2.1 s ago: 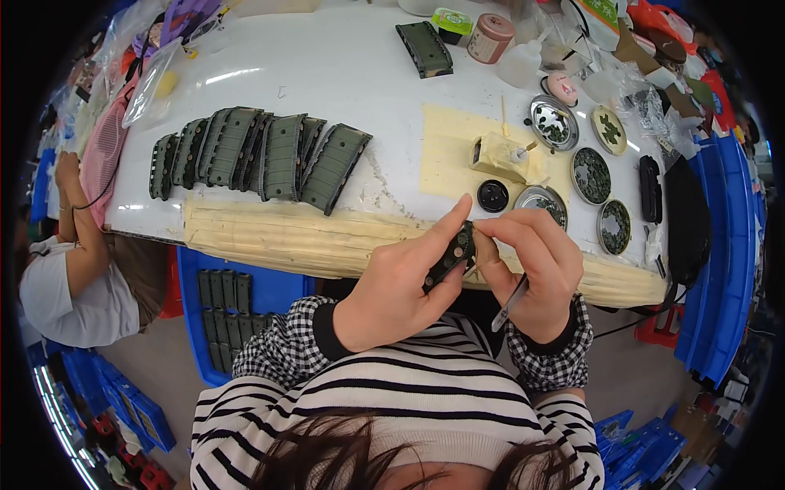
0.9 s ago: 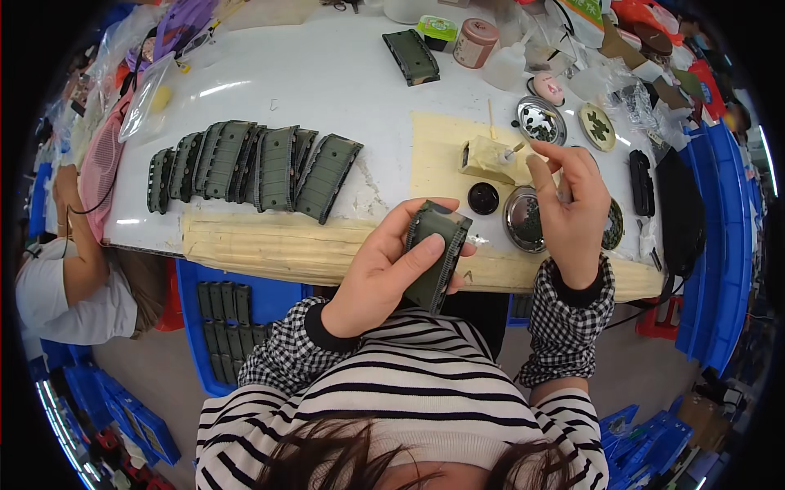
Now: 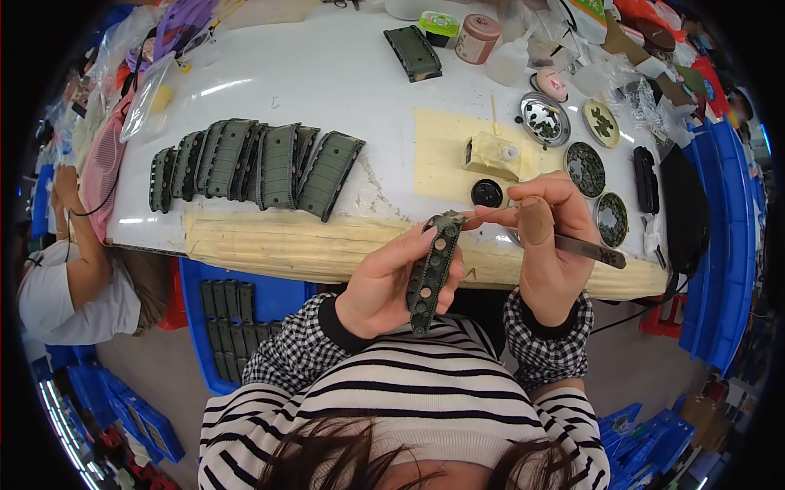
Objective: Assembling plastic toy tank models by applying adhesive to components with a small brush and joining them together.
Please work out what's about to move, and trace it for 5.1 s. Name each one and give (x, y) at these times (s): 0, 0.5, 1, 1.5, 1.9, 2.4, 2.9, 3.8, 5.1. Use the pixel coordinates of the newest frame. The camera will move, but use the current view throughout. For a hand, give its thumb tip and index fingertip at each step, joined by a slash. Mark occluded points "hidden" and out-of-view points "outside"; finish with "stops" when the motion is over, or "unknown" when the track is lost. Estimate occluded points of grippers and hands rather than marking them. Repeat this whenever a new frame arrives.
green toy tank hull: (432, 272) (433, 263) (430, 238) (433, 243) (431, 243) (441, 240) (432, 242) (159, 178) (148, 194)
metal tweezers: (577, 246) (594, 229) (587, 251) (568, 236) (567, 236) (543, 179) (532, 293) (570, 277) (555, 310)
thin glue brush: (493, 209) (532, 177) (509, 189) (488, 205) (487, 204) (518, 148) stops
left hand: (425, 224)/(472, 219) (418, 217)/(459, 208) (447, 257)/(431, 177) (453, 263)/(435, 181) (453, 263)/(432, 177) (417, 223)/(452, 207) (387, 208)/(452, 213) (171, 174)/(140, 168) (278, 254)/(261, 243)
right hand: (522, 201)/(511, 192) (546, 173)/(540, 165) (531, 183)/(531, 174) (516, 196)/(503, 191) (515, 195)/(504, 189) (534, 149)/(537, 138) (482, 247)/(485, 208) (537, 232)/(531, 221) (516, 259)/(509, 250)

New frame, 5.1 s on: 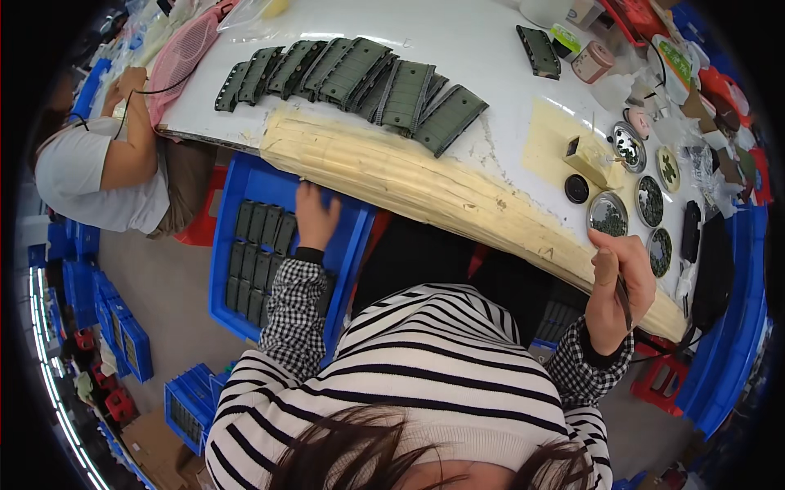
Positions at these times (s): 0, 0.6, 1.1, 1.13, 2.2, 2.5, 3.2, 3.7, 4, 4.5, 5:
green toy tank hull: hidden hidden (224, 191) (231, 177) (499, 181) (504, 184) (480, 49) (506, 48) stops
green toy tank hull: hidden hidden (206, 202) (205, 191) (548, 200) (544, 209) (570, 238) (571, 217) (528, 208) (528, 188) (518, 186)
metal tweezers: (622, 298) (614, 312) (623, 297) (621, 295) (595, 241) (592, 249) (614, 279) (610, 259) (595, 279) (641, 251) (693, 228)
left hand: (336, 195)/(321, 179) (354, 181)/(347, 162) (199, 196)/(214, 171) (199, 192)/(226, 158) (490, 158)/(538, 176) (506, 176)/(544, 188) (494, 51)/(471, 35) (542, 123)/(530, 53) (543, 215)/(548, 189) (537, 183)/(538, 161) (526, 182)/(527, 160)
right hand: (600, 244)/(596, 234) (592, 263)/(594, 252) (593, 250)/(596, 237) (584, 250)/(591, 233) (560, 214)/(573, 199) (557, 214)/(562, 208) (584, 239)/(591, 234) (582, 227)/(593, 219) (580, 223)/(590, 203) (629, 229)/(629, 212) (686, 176)/(683, 176)

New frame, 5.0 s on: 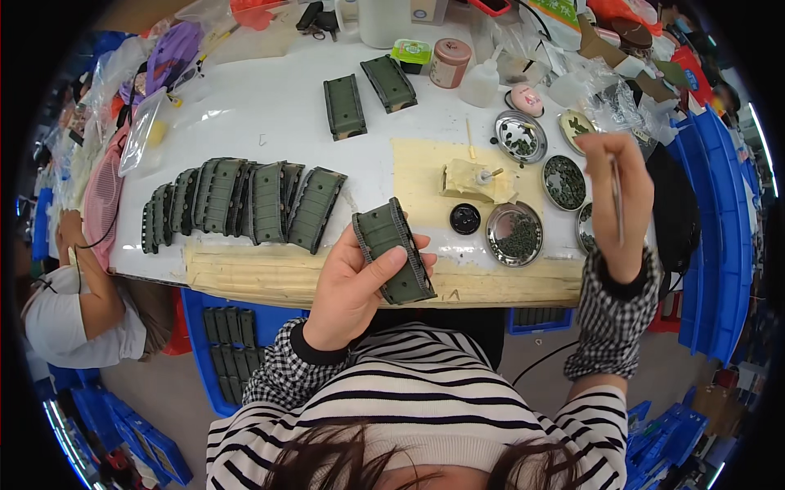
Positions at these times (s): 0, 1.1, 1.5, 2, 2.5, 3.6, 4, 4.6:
green toy tank hull: (392, 251) (415, 269) (417, 268) (415, 267) (420, 264) (426, 257) (433, 253) (432, 253)
metal tweezers: (617, 202) (538, 10) (584, 58) (662, 208) (576, 241) (559, 238) (558, 276) (530, 288)
red-cased smartphone: (491, 5) outside (516, 15) stops
left hand: (395, 248)/(398, 217) (418, 274)/(431, 237) (419, 272)/(432, 238) (418, 267)/(431, 234) (425, 262)/(432, 226) (433, 249)/(418, 193) (438, 243)/(447, 256) (431, 231)/(444, 248)
right hand: (591, 146)/(589, 147) (512, 26)/(529, 3) (545, 10)/(558, 2) (657, 187)/(636, 189) (549, 236)/(552, 215) (524, 227)/(526, 220) (498, 266)/(504, 240) (463, 285)/(463, 245)

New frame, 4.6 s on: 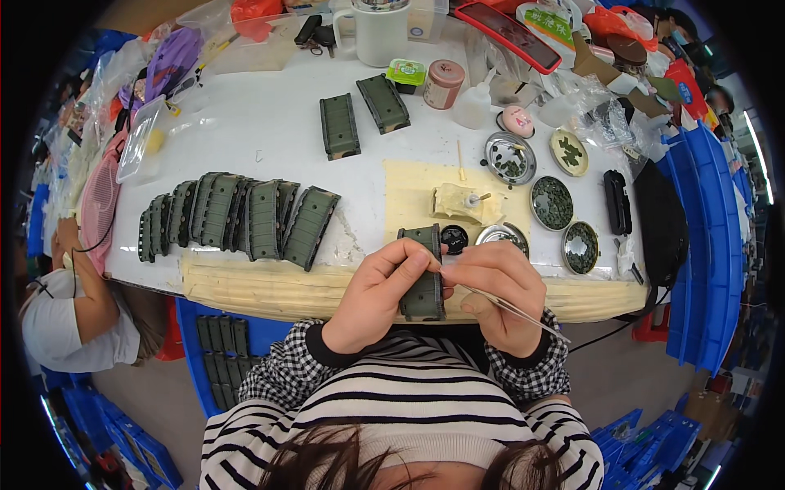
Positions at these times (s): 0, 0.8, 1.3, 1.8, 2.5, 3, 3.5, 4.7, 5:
green toy tank hull: (421, 273) (421, 275) (422, 274) (423, 277) (421, 277) (421, 276) (395, 261) (385, 258) (384, 259)
metal tweezers: (513, 309) (519, 282) (520, 281) (521, 277) (519, 274) (517, 276) (514, 257) (512, 296) (510, 299)
left hand: (420, 252)/(433, 269) (416, 248)/(437, 264) (417, 247)/(439, 266) (414, 246)/(430, 268) (414, 246)/(430, 268) (416, 247)/(432, 266) (405, 268)/(400, 217) (380, 249)/(379, 216) (379, 249)/(378, 217)
right hand: (449, 305)/(450, 269) (468, 274)/(452, 256) (468, 271)/(452, 256) (470, 268)/(453, 256) (474, 263)/(452, 256) (472, 266)/(451, 258) (479, 242)/(471, 242) (466, 281)/(450, 272) unknown

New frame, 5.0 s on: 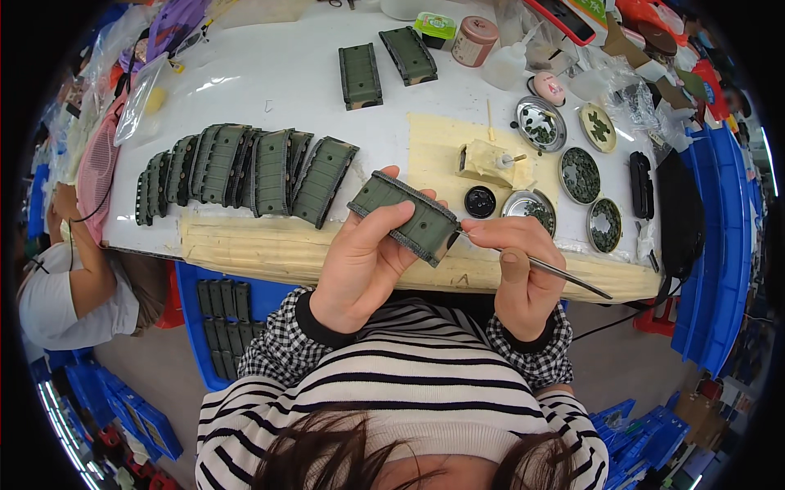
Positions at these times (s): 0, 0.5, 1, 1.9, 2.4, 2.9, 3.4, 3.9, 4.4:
green toy tank hull: (405, 218) (407, 220) (409, 224) (416, 228) stops
metal tweezers: (545, 270) (540, 274) (529, 302) (534, 320) (540, 320) (543, 320) (544, 316) (543, 324) (539, 313)
left hand: (401, 206)/(400, 173) (402, 208)/(400, 175) (401, 212)/(406, 175) (409, 217)/(414, 175) (414, 221)/(425, 178) (415, 219)/(424, 175) (414, 222)/(421, 177) (412, 226)/(420, 178) (411, 219)/(418, 177)

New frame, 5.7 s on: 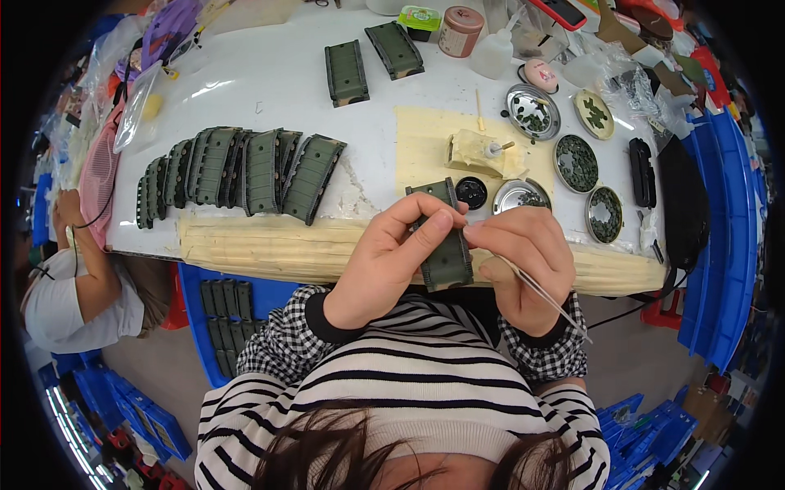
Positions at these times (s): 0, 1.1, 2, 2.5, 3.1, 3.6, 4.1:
green toy tank hull: (440, 235) (402, 230) (416, 241) (442, 267) (440, 261) (415, 230) (378, 211)
metal tweezers: (535, 287) (550, 243) (548, 240) (530, 279) (538, 265) (569, 223) (536, 215)
left hand: (441, 217)/(455, 223) (389, 202)/(403, 219) (407, 213)/(425, 230) (430, 222)/(447, 251) (432, 223)/(448, 250) (406, 219)/(411, 163) (376, 202)/(375, 168)
right hand: (468, 265)/(476, 232) (505, 237)/(511, 229) (505, 230)/(504, 225) (468, 271)/(462, 244) (484, 256)/(466, 238) (526, 196)/(507, 196) (491, 199)/(486, 194)

